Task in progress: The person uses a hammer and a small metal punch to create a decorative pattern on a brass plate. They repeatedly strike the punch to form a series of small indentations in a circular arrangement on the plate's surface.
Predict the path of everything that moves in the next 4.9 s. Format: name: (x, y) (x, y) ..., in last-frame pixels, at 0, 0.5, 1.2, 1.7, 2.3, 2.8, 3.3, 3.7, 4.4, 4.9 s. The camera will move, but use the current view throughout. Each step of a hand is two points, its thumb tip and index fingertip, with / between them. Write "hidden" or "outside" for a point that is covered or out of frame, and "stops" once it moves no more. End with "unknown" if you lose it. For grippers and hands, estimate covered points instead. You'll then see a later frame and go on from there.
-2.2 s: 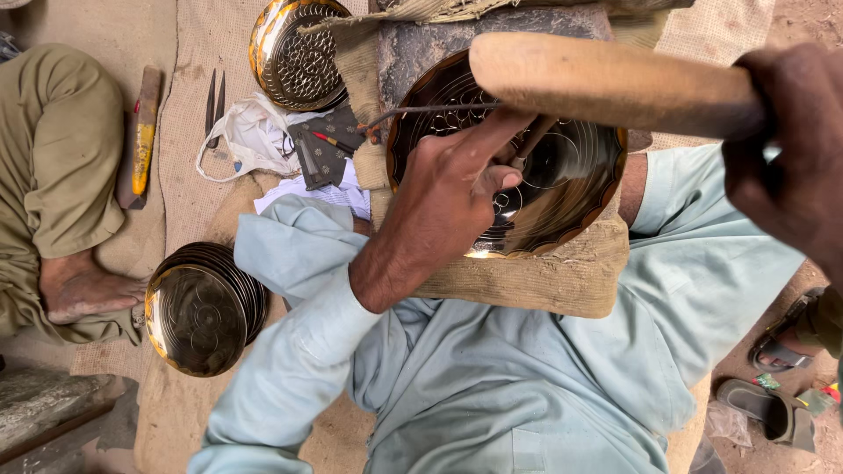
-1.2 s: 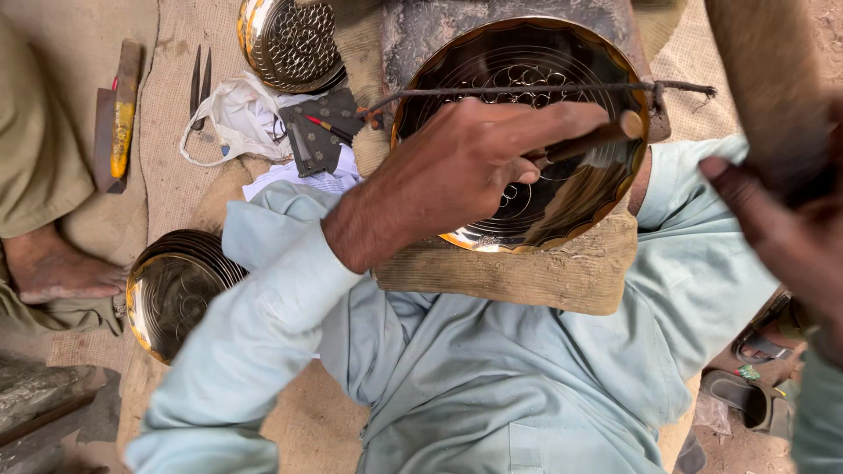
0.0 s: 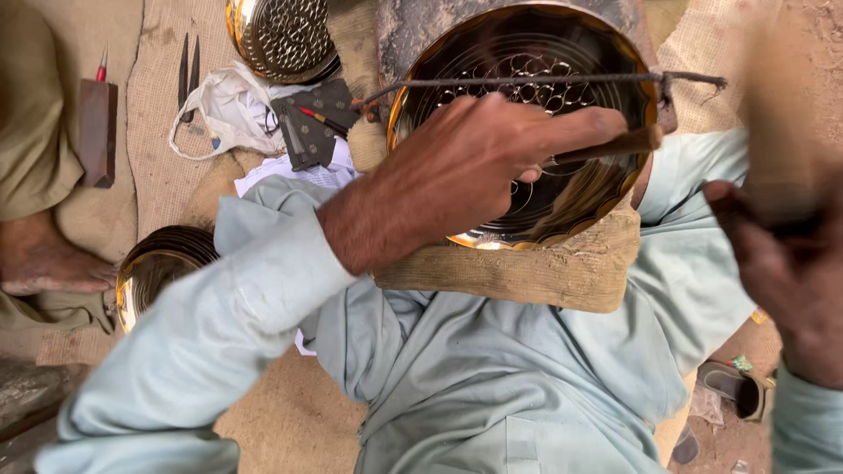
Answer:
wooden mallet stick: (784, 151) (800, 19) (825, 89) (697, 209) (682, 15) outside (717, 215) (713, 160) (600, 52) outside
small punch with wooden handle and red tip: (603, 147) (506, 113) (546, 125) (589, 191) (487, 114) (541, 117) (583, 178) (541, 115) (458, 148) (445, 130)
left hand: (533, 159)/(629, 110) (502, 149)/(497, 75) (515, 158)/(551, 93) (535, 176)/(616, 147) (503, 144)/(473, 76) (502, 153)/(546, 78) (519, 176)/(615, 152) (506, 147)/(562, 69) (481, 152)/(441, 113) (479, 158)/(434, 110)
right hand: (719, 207)/(754, 187) (700, 88)/(724, 61) (725, 156)/(759, 153) (688, 236)/(721, 241) (716, 136)/(753, 105) (754, 136)/(775, 116) (716, 211)/(768, 194) (707, 204)/(759, 176) (742, 22)/outside (750, 33)/outside

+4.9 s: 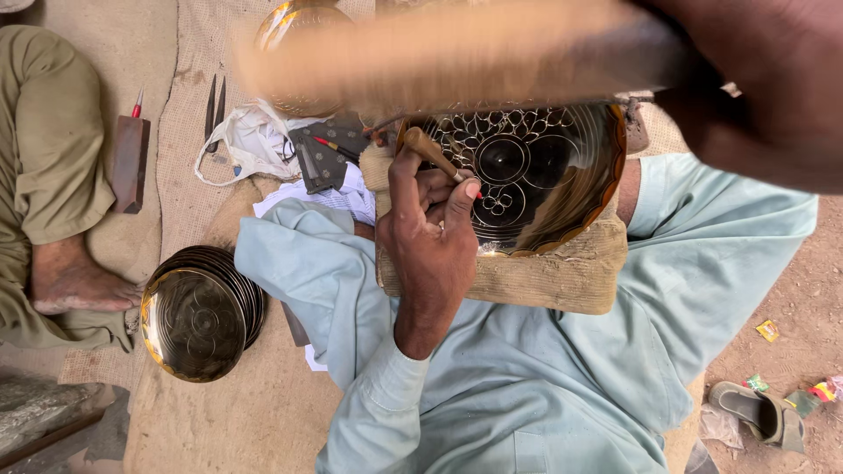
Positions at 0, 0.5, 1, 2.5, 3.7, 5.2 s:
wooden mallet stick: (514, 55) (634, 124) (747, 228) (473, 120) (661, 273) (602, 118)
small punch with wooden handle and red tip: (441, 161) (492, 160) (559, 185) (437, 193) (575, 217) (455, 195)
left hand: (472, 184)/(432, 144) (492, 186)/(485, 124) (509, 197)/(574, 153) (470, 190)/(421, 177) (516, 223)/(607, 199) (494, 206)/(446, 184)
right hand: (685, 78)/(599, 40) (728, 151)/(705, 87) (666, 256)/(697, 226) (616, 106)/(564, 32) (647, 314)/(698, 287) (703, 143)/(690, 60)

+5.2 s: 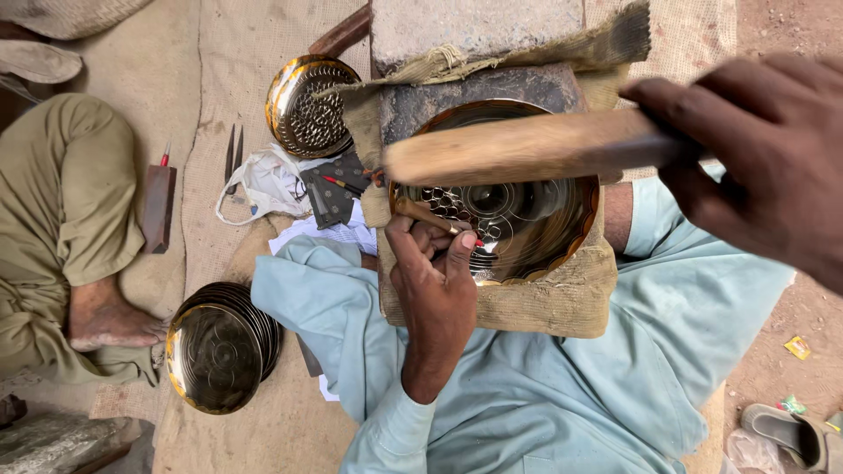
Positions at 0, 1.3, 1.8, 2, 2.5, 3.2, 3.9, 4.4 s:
wooden mallet stick: (566, 145) (702, 273) (665, 269) (772, 297) (640, 168) (480, 142) (625, 142) (667, 264)
small punch with wooden handle and red tip: (437, 222) (556, 238) (566, 248) (564, 255) (500, 212) (452, 219) (490, 207) (553, 234)
left hand: (474, 231)/(429, 213) (513, 256)/(577, 216) (520, 255)/(596, 230) (525, 255)/(602, 237) (494, 237)/(504, 178) (482, 234)/(443, 204) (497, 233)/(489, 176) (514, 251)/(575, 210)
right hand: (664, 163)/(638, 90) (669, 294)/(709, 259) (655, 311)/(694, 286) (673, 297)/(705, 289) (699, 196)/(699, 133) (630, 123)/(575, 64) (720, 193)/(705, 132) (688, 304)/(724, 267)

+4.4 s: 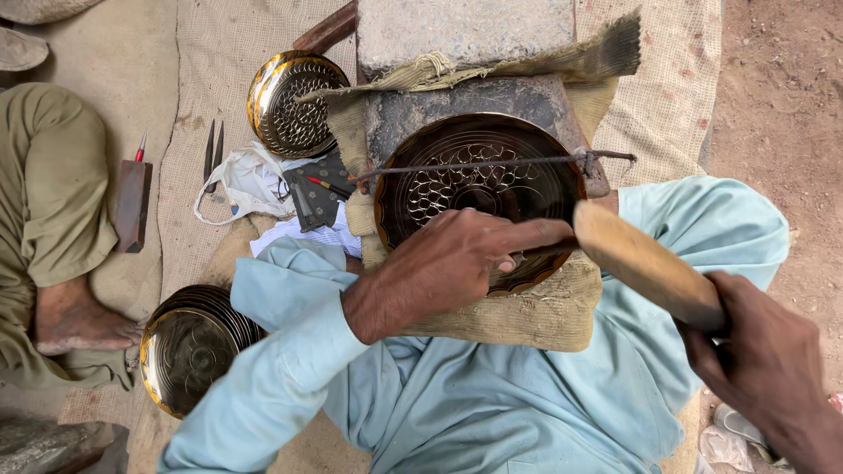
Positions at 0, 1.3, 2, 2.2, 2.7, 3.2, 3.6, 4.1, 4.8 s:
wooden mallet stick: (659, 274) (630, 167) (569, 130) (564, 138) (588, 193) (658, 222) (673, 264) (669, 284) (632, 153)
small punch with wooden handle and red tip: (547, 246) (505, 217) (449, 237) (455, 238) (472, 247) (537, 225) (542, 224) (569, 258) (492, 206)
left hand: (507, 262)/(570, 223) (485, 244)/(505, 188) (482, 242)/(440, 226) (482, 241)/(441, 223) (496, 247)/(482, 208) (515, 253)/(541, 207) (528, 245)/(582, 202) (507, 243)/(593, 246) (488, 229)/(487, 187)
right hand: (678, 314)/(715, 279) (706, 214)/(695, 150) (620, 147)/(574, 72) (621, 159)/(561, 88) (693, 190)/(672, 147) (715, 276)/(723, 226) (675, 306)/(704, 272) (681, 289)/(703, 288) (717, 186)/(692, 145)

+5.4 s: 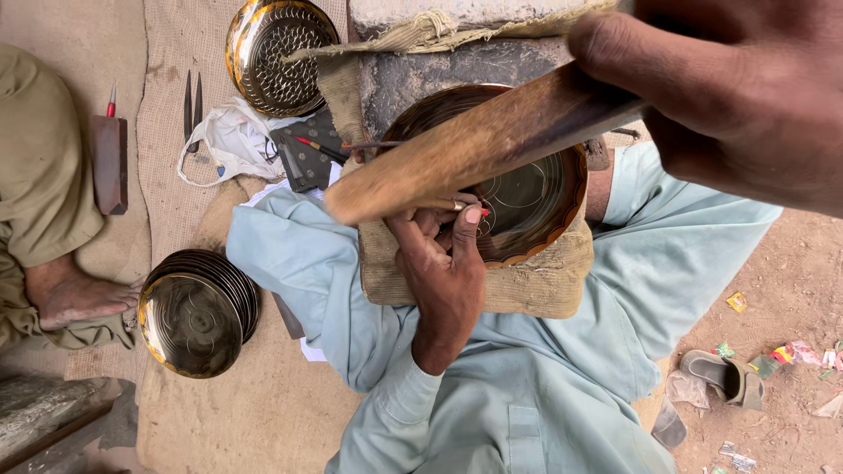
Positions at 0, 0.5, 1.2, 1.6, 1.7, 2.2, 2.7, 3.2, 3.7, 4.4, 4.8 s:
wooden mallet stick: (533, 125) (562, 128) (688, 207) (680, 252) (782, 254) (655, 130) (557, 110) (584, 138) (745, 151) (726, 245) (728, 164)
small punch with wooden handle and red tip: (444, 204) (465, 201) (574, 214) (576, 235) (581, 231) (498, 181) (458, 187) (453, 201) (528, 170) (566, 206) (545, 179)
left hand: (476, 208)/(428, 188) (484, 202)/(465, 179) (508, 208)/(601, 201) (506, 223)/(602, 229) (506, 221)/(607, 221) (492, 192)/(517, 138) (478, 195)/(450, 167) (481, 195)/(469, 168) (488, 192)/(537, 138) (503, 207)/(578, 186) (506, 196)/(558, 149)
right hand: (621, 76)/(567, 51) (704, 95)/(664, 52) (677, 243)/(714, 224) (683, 242)/(725, 232) (689, 233)/(729, 220) (735, 140)/(756, 86) (675, 85)/(634, 22) (722, 139)/(703, 73) (723, 182)/(745, 170) (677, 239)/(697, 249) (688, 217)/(725, 204)

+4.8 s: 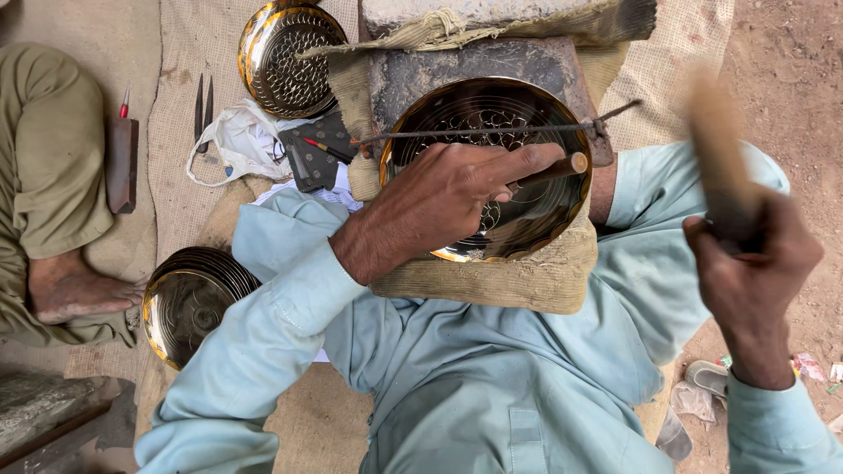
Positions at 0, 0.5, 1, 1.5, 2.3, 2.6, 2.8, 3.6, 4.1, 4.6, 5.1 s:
wooden mallet stick: (724, 165) (643, 58) (571, 72) (533, 111) (617, 97) (593, 132) (585, 135) (557, 111) (738, 204) (682, 262) (710, 223)
small punch with wooden handle and red tip: (547, 172) (483, 155) (466, 161) (453, 185) (366, 177) (376, 173) (410, 181) (471, 191) (561, 204) (582, 231) (567, 216)
left hand: (508, 190)/(559, 142) (485, 180)/(479, 129) (479, 189)/(467, 152) (477, 190)/(463, 161) (414, 195)/(365, 155) (418, 191)/(371, 147) (450, 205)/(409, 160) (491, 210)/(459, 164) (522, 214)/(573, 174) (531, 212)/(621, 215) (506, 221)/(584, 195)
right hand: (686, 216)/(722, 203) (699, 109)/(689, 65) (706, 86)/(645, 36) (660, 83)/(610, 42) (663, 168)/(684, 128) (572, 207)/(600, 179) (576, 216)/(607, 191) (672, 89)/(628, 32) (719, 222)/(744, 209) (669, 283)/(706, 279) (686, 238)/(728, 209)

